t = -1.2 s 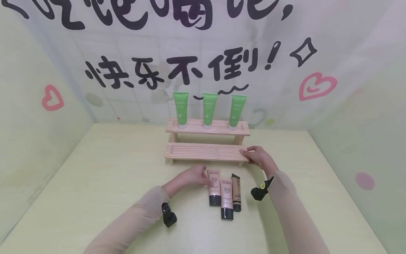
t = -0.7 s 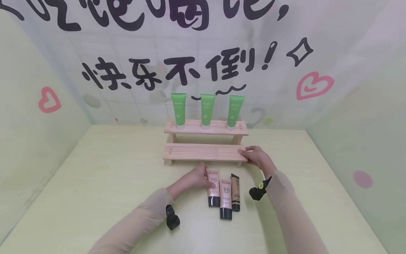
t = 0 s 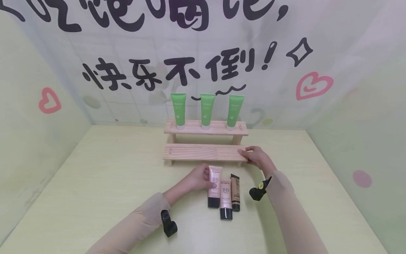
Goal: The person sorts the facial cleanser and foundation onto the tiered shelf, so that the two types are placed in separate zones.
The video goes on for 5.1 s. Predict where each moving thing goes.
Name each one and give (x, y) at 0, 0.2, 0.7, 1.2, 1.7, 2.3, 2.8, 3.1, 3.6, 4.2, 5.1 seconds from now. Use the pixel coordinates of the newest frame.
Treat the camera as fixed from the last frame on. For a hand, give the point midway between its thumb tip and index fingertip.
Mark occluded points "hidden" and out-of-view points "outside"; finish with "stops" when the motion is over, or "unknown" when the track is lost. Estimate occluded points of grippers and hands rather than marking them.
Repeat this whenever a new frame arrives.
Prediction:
pink BB cream tube: (214, 187) (215, 188) (216, 181) (219, 173) (221, 164) (227, 151) (230, 144) (231, 142) stops
left hand: (215, 179) (216, 182) (217, 176) (220, 169) (222, 160) (228, 148) (231, 141) (232, 139) (235, 139) (234, 141) (224, 151)

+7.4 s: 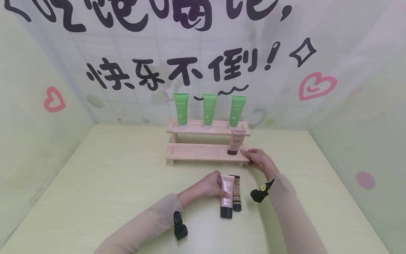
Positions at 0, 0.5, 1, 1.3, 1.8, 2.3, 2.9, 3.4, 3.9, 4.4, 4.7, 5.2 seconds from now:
pink BB cream tube: (227, 197) (228, 198) (222, 188) (220, 181) (214, 170) (212, 158) (209, 144) stops
left hand: (227, 190) (228, 193) (224, 185) (220, 177) (215, 167) (213, 156) (209, 142) (208, 140) (208, 140) (207, 142) (204, 144) (203, 162)

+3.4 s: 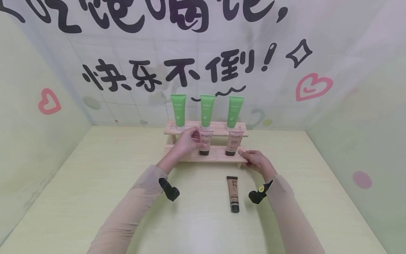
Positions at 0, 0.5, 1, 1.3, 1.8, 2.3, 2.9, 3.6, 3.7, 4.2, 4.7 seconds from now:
slim tan foundation tube: (233, 194) (233, 194) (233, 194) (233, 194) (233, 194) (233, 194) (234, 196) (231, 197) (231, 197) (229, 196) (214, 191)
left hand: (206, 141) (206, 141) (205, 143) (202, 145) (201, 163) (222, 181) (234, 188) (234, 188) (234, 188) (231, 192) (218, 186)

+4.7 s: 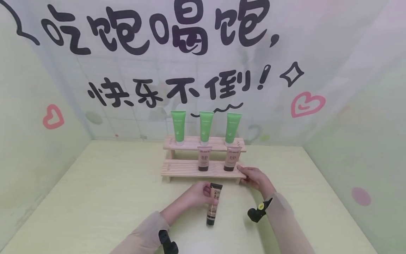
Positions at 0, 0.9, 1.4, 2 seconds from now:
slim tan foundation tube: (213, 204) (189, 182) (178, 163) (179, 155)
left hand: (217, 199) (191, 177) (180, 158) (181, 152)

